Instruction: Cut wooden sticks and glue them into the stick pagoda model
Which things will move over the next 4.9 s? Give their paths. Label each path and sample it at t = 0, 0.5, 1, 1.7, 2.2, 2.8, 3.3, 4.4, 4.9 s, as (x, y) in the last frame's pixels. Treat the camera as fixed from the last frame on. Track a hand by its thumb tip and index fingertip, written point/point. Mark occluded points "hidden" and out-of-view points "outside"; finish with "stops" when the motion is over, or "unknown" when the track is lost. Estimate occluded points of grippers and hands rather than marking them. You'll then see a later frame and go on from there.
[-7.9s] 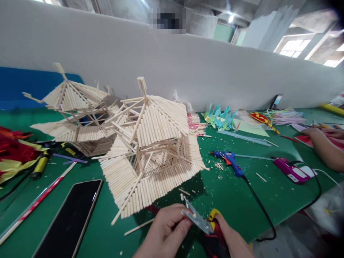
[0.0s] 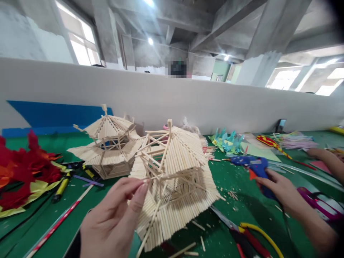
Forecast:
blue hot glue gun: (256, 167) (240, 185) stops
short wooden stick piece: (150, 184) (162, 194) (163, 201) (157, 178) (157, 175) (159, 172) stops
right hand: (255, 176)/(256, 180) (239, 176)/(240, 166) (173, 209)/(162, 195) (169, 179)/(161, 170) (168, 177)/(161, 169) (169, 177)/(162, 171) (170, 178)/(162, 164) (169, 175)/(165, 161) (168, 175)/(166, 159)

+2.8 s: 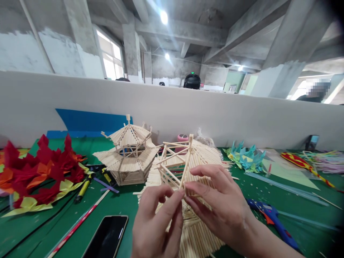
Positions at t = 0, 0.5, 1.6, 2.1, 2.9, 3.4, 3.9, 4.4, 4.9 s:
left hand: (174, 209)/(186, 193) (173, 210)/(189, 192) (170, 201)/(187, 186) (167, 201)/(185, 186) (168, 199)/(182, 183) (168, 199)/(186, 188) (167, 198)/(184, 188) (167, 197)/(185, 184) (169, 195)/(187, 183)
right hand: (193, 197)/(186, 188) (194, 197)/(186, 181) (193, 195)/(189, 178) stops

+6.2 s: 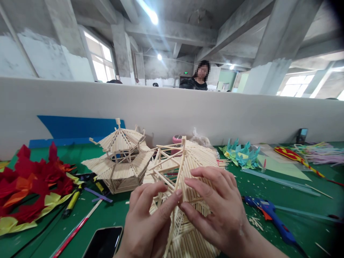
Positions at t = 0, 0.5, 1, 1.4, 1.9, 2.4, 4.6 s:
short wooden stick piece: (178, 199) (175, 198) (174, 198) (174, 198) (170, 203) (178, 206) hidden
left hand: (160, 207)/(181, 193) (158, 206)/(172, 188) (170, 205)/(176, 195) (169, 206)/(176, 196) (162, 220)/(170, 206) (180, 210)/(177, 209) outside
right hand: (188, 201)/(185, 183) (188, 204)/(186, 184) (185, 202)/(178, 192) (185, 203)/(178, 194) (260, 218)/(258, 205) (265, 253)/(263, 239) outside/(255, 257)

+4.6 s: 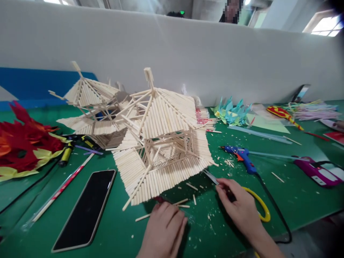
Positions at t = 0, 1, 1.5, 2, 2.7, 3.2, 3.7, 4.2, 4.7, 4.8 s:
short wooden stick piece: hidden hidden (160, 198) (127, 164) (130, 144) (131, 139) stops

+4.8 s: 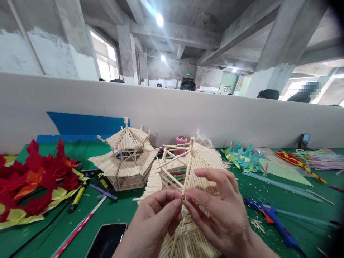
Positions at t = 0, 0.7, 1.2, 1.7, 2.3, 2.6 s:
left hand: (186, 197)/(185, 200) (186, 202)/(186, 198) (185, 208)/(190, 199) (183, 211)/(191, 200) (180, 211)/(190, 200) (178, 211)/(187, 197)
right hand: (193, 200)/(188, 194) (194, 204)/(189, 194) (198, 206)/(188, 195) stops

